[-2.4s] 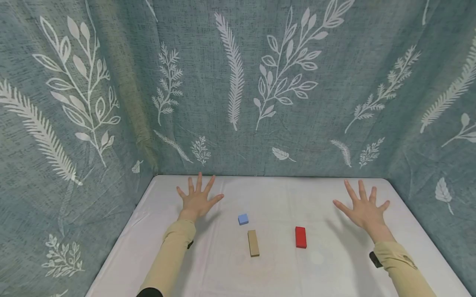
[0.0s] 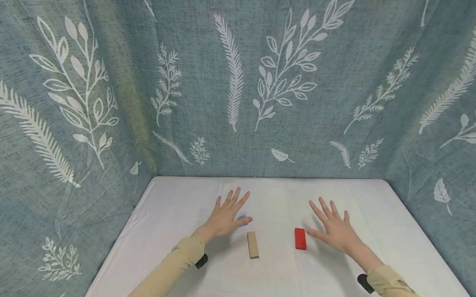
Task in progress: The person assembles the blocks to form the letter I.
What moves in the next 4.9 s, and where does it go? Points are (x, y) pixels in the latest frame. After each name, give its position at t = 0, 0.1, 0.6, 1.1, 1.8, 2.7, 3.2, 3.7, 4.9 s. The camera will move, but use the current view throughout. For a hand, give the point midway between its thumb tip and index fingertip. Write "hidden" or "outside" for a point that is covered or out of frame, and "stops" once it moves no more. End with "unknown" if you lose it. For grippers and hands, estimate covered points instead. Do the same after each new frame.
left hand: (240, 202) (242, 204) (247, 215) (249, 226) (245, 235) (244, 241) stops
right hand: (296, 213) (295, 215) (293, 219) (290, 223) (289, 226) (290, 234) (291, 235) (291, 236) (287, 231)

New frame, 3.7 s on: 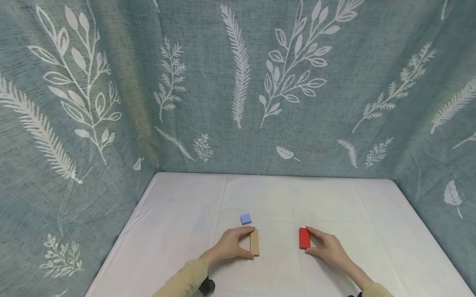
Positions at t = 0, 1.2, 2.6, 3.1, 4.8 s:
red rectangular block: (304, 238) (300, 233) (293, 252) (289, 253) (288, 257)
right hand: (294, 235) (291, 231) (283, 249) (280, 251) (279, 253)

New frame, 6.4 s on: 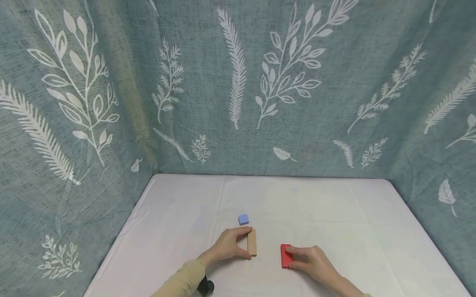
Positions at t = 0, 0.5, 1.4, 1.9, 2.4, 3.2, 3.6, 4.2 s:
long natural wood block: (251, 243) (252, 227) (259, 205) (270, 200) (275, 205) (283, 213) (284, 218) (285, 224)
left hand: (243, 239) (242, 224) (249, 203) (259, 197) unknown

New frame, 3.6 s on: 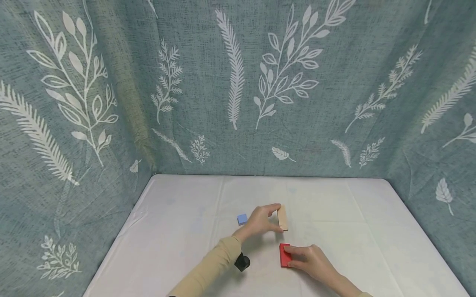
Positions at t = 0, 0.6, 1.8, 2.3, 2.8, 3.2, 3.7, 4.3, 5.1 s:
long natural wood block: (283, 218) (284, 223) (282, 229) (283, 230) stops
left hand: (272, 216) (273, 221) (273, 227) stops
right hand: (274, 253) (275, 253) (274, 253) (274, 253) (275, 253) (275, 253) (275, 253) (275, 253) (274, 241)

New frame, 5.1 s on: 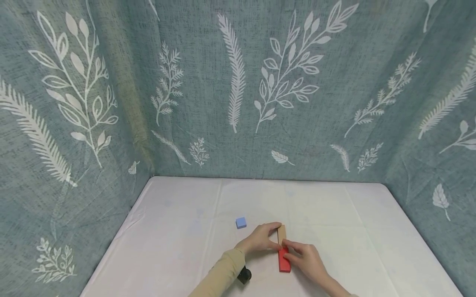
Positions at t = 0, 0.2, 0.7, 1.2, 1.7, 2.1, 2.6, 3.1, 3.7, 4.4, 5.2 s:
left hand: (271, 234) (271, 233) (271, 233) (270, 224) (260, 208) (248, 198) (237, 199) (232, 210) (230, 219) stops

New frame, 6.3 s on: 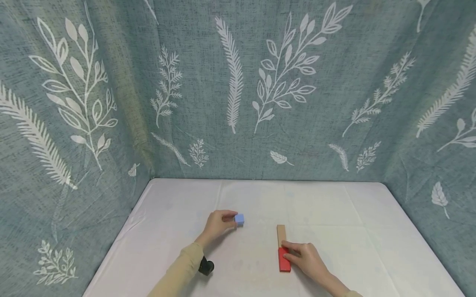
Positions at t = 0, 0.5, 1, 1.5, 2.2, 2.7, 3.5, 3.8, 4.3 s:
small blue square block: (239, 219) (242, 207) (243, 200) (249, 198) (260, 197) (268, 197) (274, 201) (273, 204) (278, 208)
left hand: (229, 216) (232, 205) (233, 198) (239, 197) (249, 194) (256, 194) (262, 200) (262, 201) (266, 206)

